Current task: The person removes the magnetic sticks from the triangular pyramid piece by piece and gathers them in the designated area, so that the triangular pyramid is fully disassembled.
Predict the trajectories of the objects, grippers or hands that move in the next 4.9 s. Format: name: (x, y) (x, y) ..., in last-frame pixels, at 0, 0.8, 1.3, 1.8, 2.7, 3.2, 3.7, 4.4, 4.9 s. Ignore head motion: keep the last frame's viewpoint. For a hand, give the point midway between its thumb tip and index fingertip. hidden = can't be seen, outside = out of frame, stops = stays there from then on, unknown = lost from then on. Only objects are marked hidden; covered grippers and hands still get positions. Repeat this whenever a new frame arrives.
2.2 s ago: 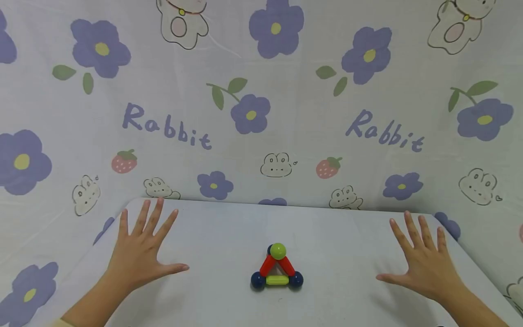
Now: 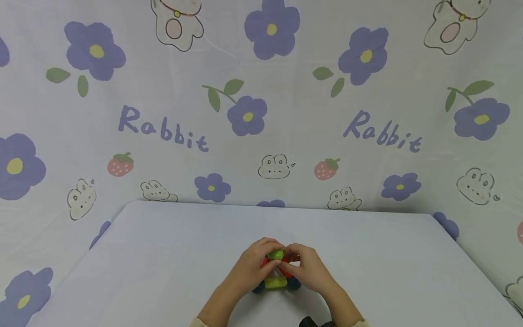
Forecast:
green magnetic ball: (276, 254) (273, 252) (258, 246) (246, 246) (249, 266) (250, 268) (257, 274) stops
red magnetic stick: (265, 263) (261, 265) (259, 267) (250, 265) (264, 279) (265, 280) (273, 285) (274, 285) (274, 290)
lime green magnetic stick: hidden hidden hidden (257, 248) (264, 261) (265, 263) (272, 267) stops
magnetic stick and ball pyramid frame: (276, 274) (277, 275) (274, 271) (272, 271) (290, 273) (291, 274) (299, 276) (302, 274) (304, 274)
left hand: (285, 246) (283, 245) (270, 239) (256, 237) (260, 256) (260, 258) (266, 263) stops
right hand: (280, 251) (283, 252) (298, 253) (307, 263) (324, 267) (324, 268) (319, 261) (274, 275) (272, 281)

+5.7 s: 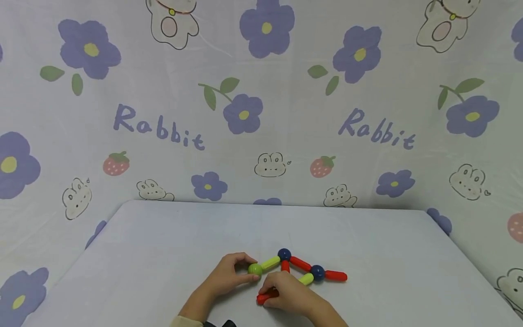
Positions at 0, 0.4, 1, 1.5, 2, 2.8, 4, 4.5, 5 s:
green magnetic ball: (255, 270) (255, 270) (254, 270) (255, 272) (256, 271) (235, 247) (222, 226) (218, 228) (218, 228)
magnetic stick and ball pyramid frame: (297, 272) (295, 283) (295, 276) stops
left hand: (265, 260) (264, 261) (263, 261) (264, 263) (264, 262) (245, 239) (232, 219) (231, 231) (277, 285)
right hand: (265, 288) (270, 258) (271, 256) (271, 248) (272, 248) (286, 268) (286, 279) stops

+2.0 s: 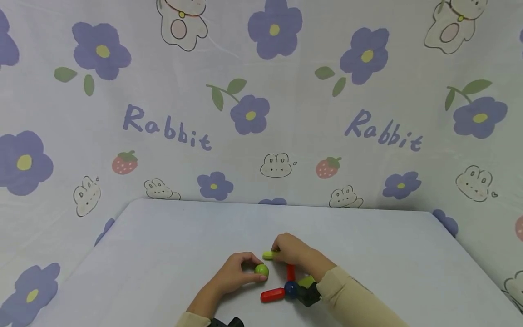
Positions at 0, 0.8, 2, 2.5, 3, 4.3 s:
green magnetic ball: (261, 271) (241, 246) (228, 226) stops
left hand: (269, 262) (250, 239) (237, 219) (236, 231) (282, 285) (279, 281)
right hand: (277, 248) (291, 269) (291, 279) stops

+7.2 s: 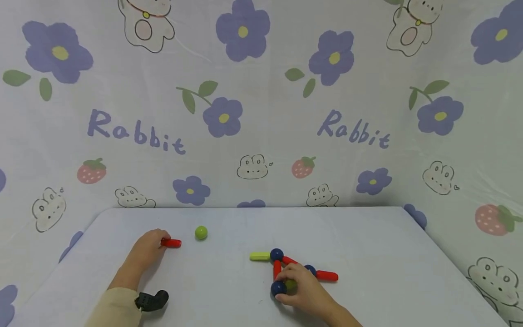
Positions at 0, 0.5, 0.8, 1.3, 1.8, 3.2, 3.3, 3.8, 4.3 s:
lime green magnetic stick: (260, 256) (260, 256) (260, 256) (251, 271) (248, 280) (260, 296) stops
left hand: (180, 238) (181, 236) (202, 229) (255, 262) (257, 271) (267, 287) stops
right hand: (277, 278) (278, 278) (277, 278) (276, 288) (285, 287) (278, 285) stops

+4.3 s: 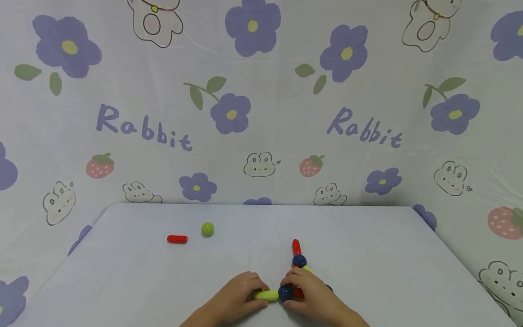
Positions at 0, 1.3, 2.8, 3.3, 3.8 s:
lime green magnetic stick: (266, 295) (264, 290) (182, 257) (174, 251) (173, 252)
left hand: (273, 286) (268, 279) (192, 248) (182, 242) (184, 242)

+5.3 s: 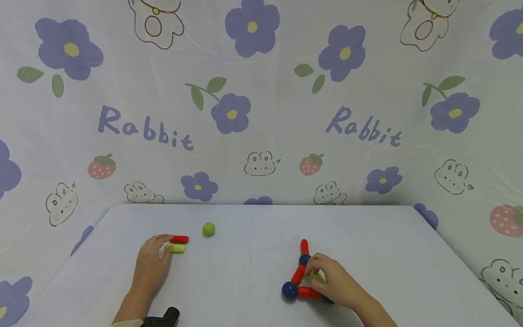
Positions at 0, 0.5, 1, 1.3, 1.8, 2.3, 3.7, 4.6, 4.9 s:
magnetic stick and ball pyramid frame: (307, 281) (306, 281) (298, 279) (296, 277) (289, 282) (285, 283) stops
left hand: (185, 235) (190, 237) (212, 240) (254, 267) (278, 289) stops
right hand: (307, 270) (316, 272) (307, 277) (302, 279) (288, 285) (285, 287) (284, 298) (277, 273) (274, 274)

